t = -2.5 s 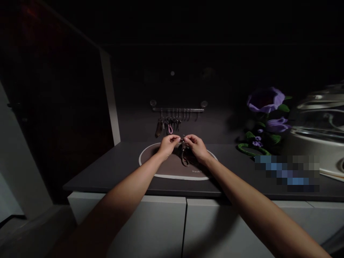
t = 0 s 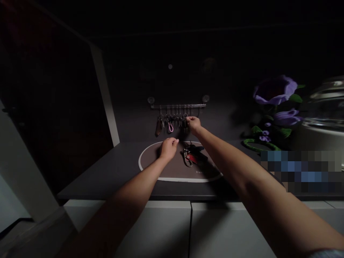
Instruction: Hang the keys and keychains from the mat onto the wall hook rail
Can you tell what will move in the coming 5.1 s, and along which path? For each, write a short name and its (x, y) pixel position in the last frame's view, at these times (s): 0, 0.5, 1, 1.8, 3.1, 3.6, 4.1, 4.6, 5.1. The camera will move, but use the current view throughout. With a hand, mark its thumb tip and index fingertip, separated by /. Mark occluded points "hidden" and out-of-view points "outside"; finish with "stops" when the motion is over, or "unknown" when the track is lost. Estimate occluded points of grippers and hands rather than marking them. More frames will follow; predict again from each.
keys with black fob and brown strap: (195, 150) (195, 150) (195, 150) (195, 150) (195, 150) (194, 149) (192, 148) (193, 143) (194, 135)
left hand: (178, 140)/(178, 144) (178, 140)/(179, 144) (180, 143)/(181, 144) (185, 145)/(187, 144) (178, 150)/(184, 150) (176, 150)/(182, 150) (176, 150)/(183, 150) (177, 149)/(183, 149) (179, 149)/(185, 146)
right hand: (185, 117)/(186, 118) (185, 121)/(186, 119) (187, 123)/(188, 120) (200, 130)/(200, 127) (199, 141)/(199, 141) (196, 142)/(197, 144) (190, 143)/(193, 145) (194, 131)/(195, 133) (197, 123)/(199, 125)

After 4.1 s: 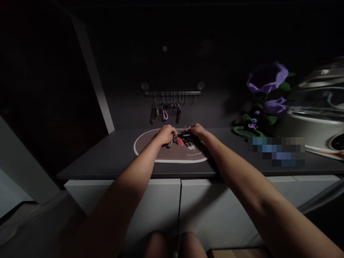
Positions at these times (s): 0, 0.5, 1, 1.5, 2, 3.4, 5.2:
keys with black fob and brown strap: (186, 135) (186, 130) (187, 121) (181, 123) (179, 122) (177, 129) hidden
left hand: (171, 136)/(177, 136) (171, 136)/(177, 135) (173, 135)/(179, 132) (182, 122)/(179, 120) (176, 119)/(177, 119) (176, 116)/(174, 115) (172, 119)/(174, 117)
right hand: (184, 130)/(187, 131) (187, 118)/(188, 120) (191, 110)/(192, 112) (185, 113)/(188, 114) (185, 114)/(188, 116) (179, 119)/(179, 121) unknown

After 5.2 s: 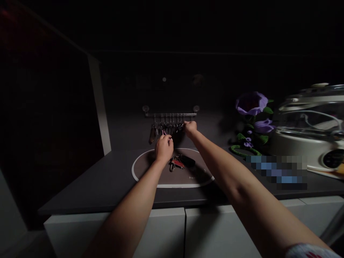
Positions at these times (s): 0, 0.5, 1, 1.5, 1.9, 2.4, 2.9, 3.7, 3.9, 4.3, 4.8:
keys with beige loop and black fob: (173, 165) (173, 165) (173, 165) (173, 165) (173, 165) (173, 165) (173, 164) (176, 156) (176, 156) (176, 155) (180, 156)
left hand: (171, 139)/(173, 137) (170, 141)/(172, 138) (171, 142)/(173, 138) (174, 145)/(175, 142) (175, 149)/(175, 148) (175, 156)/(172, 157) (174, 154)/(173, 156) (175, 144)/(175, 147) (176, 143)/(175, 145) (177, 138)/(175, 141) (176, 136)/(175, 139)

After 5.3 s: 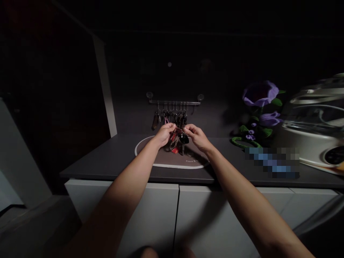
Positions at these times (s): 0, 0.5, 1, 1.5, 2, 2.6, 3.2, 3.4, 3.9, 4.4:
keys with beige loop and black fob: (180, 140) (182, 139) (182, 141) (181, 139) (190, 127) (191, 118) (188, 119) stops
left hand: (179, 125)/(176, 128) (181, 129)/(180, 128) (184, 129)/(183, 129) (182, 126)/(181, 127) (176, 122)/(176, 125) (170, 123)/(173, 125) (170, 123)/(172, 125) (170, 124)/(172, 125) (170, 124)/(171, 125) (175, 130)/(175, 129)
right hand: (184, 129)/(185, 131) (187, 125)/(188, 128) (186, 127)/(185, 129) (186, 128)/(184, 128) (193, 118)/(193, 120) (192, 109)/(192, 111) (191, 109)/(191, 112) (191, 111)/(191, 114) (191, 112)/(190, 115) (187, 121)/(186, 120)

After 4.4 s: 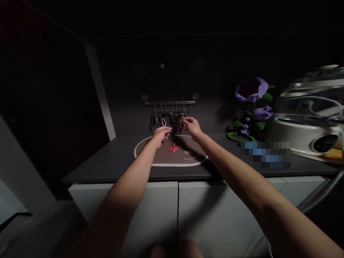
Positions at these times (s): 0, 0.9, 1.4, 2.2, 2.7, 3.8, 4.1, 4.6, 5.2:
key with red tag: (174, 148) (173, 148) (176, 142) (177, 138) (181, 138) (194, 114) (193, 114) (192, 117) (190, 116)
left hand: (172, 129)/(172, 129) (173, 145)/(173, 142) (176, 137)/(177, 136) (177, 131)/(177, 130) (176, 129)/(175, 129) (180, 134)/(179, 135) (180, 134)/(179, 135) (179, 134)/(179, 135) (176, 129)/(172, 125)
right hand: (183, 120)/(182, 119) (178, 141)/(179, 140) (177, 139)/(177, 137) (178, 133)/(177, 133) (181, 132)/(181, 132) (192, 107)/(194, 110) (192, 107)/(193, 109) (192, 111)/(193, 112) (192, 123)/(192, 121)

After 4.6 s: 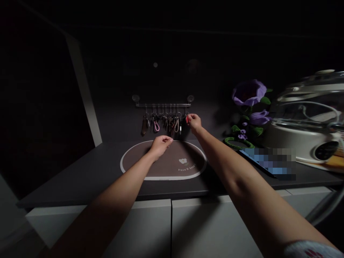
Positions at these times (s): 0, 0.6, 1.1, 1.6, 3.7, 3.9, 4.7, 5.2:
keys with black fob and brown strap: (172, 125) (172, 125) (172, 125) (172, 125) (172, 125) (171, 152) hidden hidden
keys with beige loop and black fob: (178, 125) (178, 125) (178, 125) (178, 125) (176, 117) (175, 144) (186, 155) (186, 155)
key with red tag: (188, 120) (185, 119) (185, 119) (185, 119) (182, 107) (176, 129) (178, 153) (178, 153)
key bunch with pink loop and brown tag: (153, 125) (153, 125) (153, 125) (153, 125) (159, 116) (155, 139) (144, 157) (144, 157)
left hand: (174, 139)/(173, 141) (169, 134)/(165, 129) (155, 162)/(140, 130) (153, 163)/(136, 135) (158, 106)/(161, 108) (159, 131)/(157, 130) (150, 146)/(151, 148) (155, 143)/(160, 142)
right hand: (187, 114)/(188, 116) (187, 127)/(188, 125) (181, 161)/(195, 130) (181, 161)/(191, 133) (174, 107)/(175, 108) (169, 134)/(174, 131) (166, 140)/(166, 137) (171, 141)/(170, 140)

